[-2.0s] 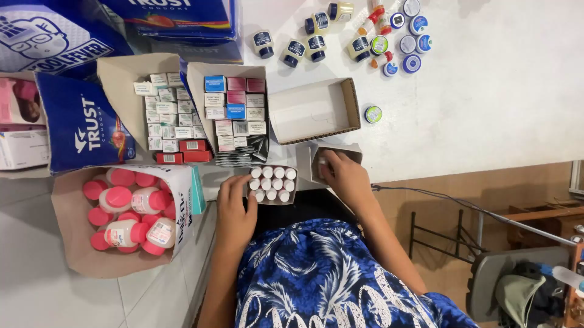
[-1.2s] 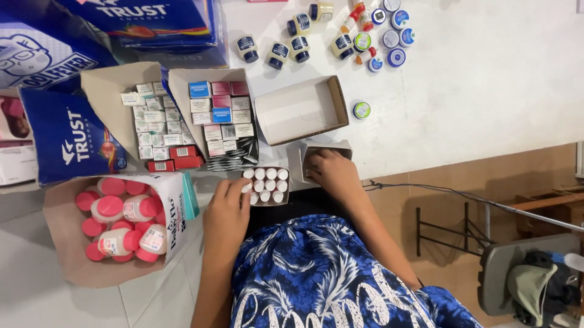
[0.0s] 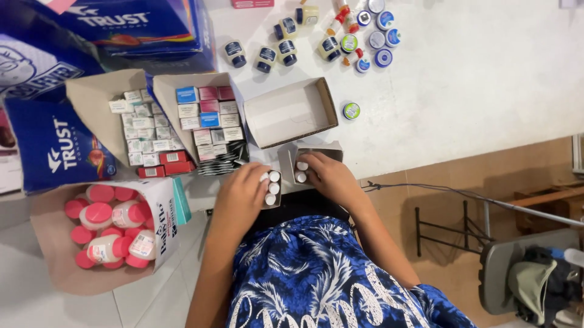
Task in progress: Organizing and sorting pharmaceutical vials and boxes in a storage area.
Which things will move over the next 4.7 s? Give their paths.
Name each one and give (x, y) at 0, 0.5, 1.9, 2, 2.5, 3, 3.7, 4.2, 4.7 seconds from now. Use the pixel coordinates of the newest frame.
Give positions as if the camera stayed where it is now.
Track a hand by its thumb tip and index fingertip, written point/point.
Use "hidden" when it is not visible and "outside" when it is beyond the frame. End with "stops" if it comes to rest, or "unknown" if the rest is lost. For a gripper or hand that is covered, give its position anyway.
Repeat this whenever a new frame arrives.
white-capped vial: (264, 177) (241, 180) (307, 156) (307, 155) (298, 156) stops
white-capped vial: hidden hidden (244, 204) (243, 202) (232, 194) (299, 184) (310, 153) stops
white-capped vial: (252, 177) (252, 177) (252, 177) (252, 177) (252, 177) (252, 177) (252, 177) (253, 175) (306, 171)
left hand: (266, 181)/(267, 169) (240, 190)/(238, 170) (250, 212)/(239, 201) (246, 207)/(239, 201) (235, 202)/(229, 190) (296, 201)/(285, 182) (249, 194)/(244, 178) (255, 181)/(249, 172) (279, 197)/(269, 173)
right hand: (307, 175)/(299, 158) (311, 167)/(304, 156) (307, 162)/(304, 153) (307, 163)/(303, 154) (306, 163)/(296, 150) (299, 192)/(292, 174) (316, 164)/(316, 148) (299, 170)/(295, 159) (300, 180)/(300, 159)

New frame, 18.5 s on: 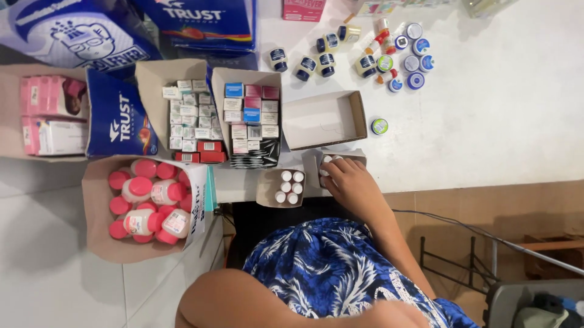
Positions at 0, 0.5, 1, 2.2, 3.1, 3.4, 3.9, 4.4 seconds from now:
white-capped vial: (286, 176) (286, 176) (286, 176) (322, 168) hidden hidden (354, 172) (354, 172)
white-capped vial: (281, 197) (281, 197) (281, 197) (284, 197) (325, 184) (349, 193) (358, 178) (354, 175)
right hand: (324, 180)/(323, 168) (320, 179)/(320, 165) (319, 183)/(318, 171) (329, 178)/(333, 165) (356, 173)/(361, 161) (350, 203)/(353, 182) (355, 184)/(358, 171) (352, 177)/(359, 175)

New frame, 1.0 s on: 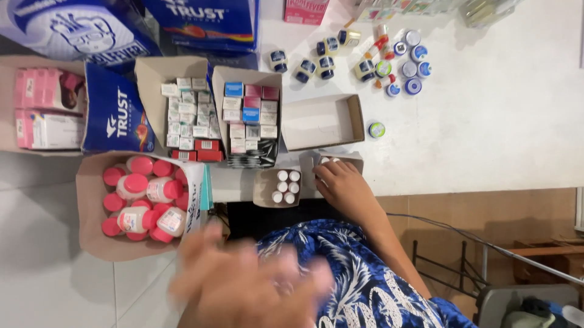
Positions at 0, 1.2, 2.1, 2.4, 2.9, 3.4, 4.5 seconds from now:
white-capped vial: (282, 175) (319, 168) hidden hidden (350, 174) stops
white-capped vial: (277, 196) (280, 197) (322, 185) (346, 194) (355, 180) (351, 176) (355, 183)
right hand: (316, 183)/(315, 172) (326, 179)/(330, 166) (353, 175)/(358, 163) (346, 204)/(350, 184) (351, 186)/(355, 173) (349, 179)/(356, 177) (353, 190)/(354, 180)

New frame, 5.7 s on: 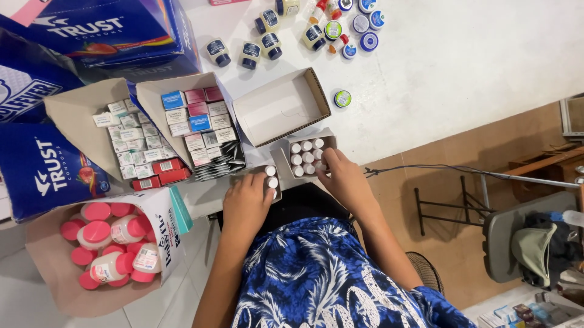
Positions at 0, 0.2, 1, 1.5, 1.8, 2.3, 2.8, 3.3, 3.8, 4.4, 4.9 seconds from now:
white-capped vial: (273, 193) (271, 193) (261, 193) (300, 174) (336, 148) (330, 143) stops
white-capped vial: (270, 170) (270, 170) (270, 170) (270, 172) (270, 173) (270, 172) (320, 164) (331, 152) stops
white-capped vial: (272, 182) (272, 182) (272, 182) (272, 182) (272, 182) (272, 182) (272, 184) (273, 185) (273, 182) (328, 166) (343, 165)
left hand: (273, 192)/(263, 177) (274, 191)/(264, 176) (266, 193)/(258, 189) (287, 191)/(273, 182) (270, 179)/(270, 168) (271, 179)/(271, 166) (293, 194)/(287, 168) (276, 195)/(274, 179) (276, 189)/(272, 180) (294, 192)/(289, 175) (258, 186)/(251, 169)
right hand: (316, 170)/(327, 163) (317, 170)/(328, 163) (291, 183)/(293, 175) (300, 181)/(291, 161) (330, 153)/(331, 136) (330, 154)/(329, 139) (316, 171)/(314, 153) (325, 158)/(329, 146) (326, 165)/(327, 148) (321, 173)/(324, 157) (332, 169)/(338, 158)

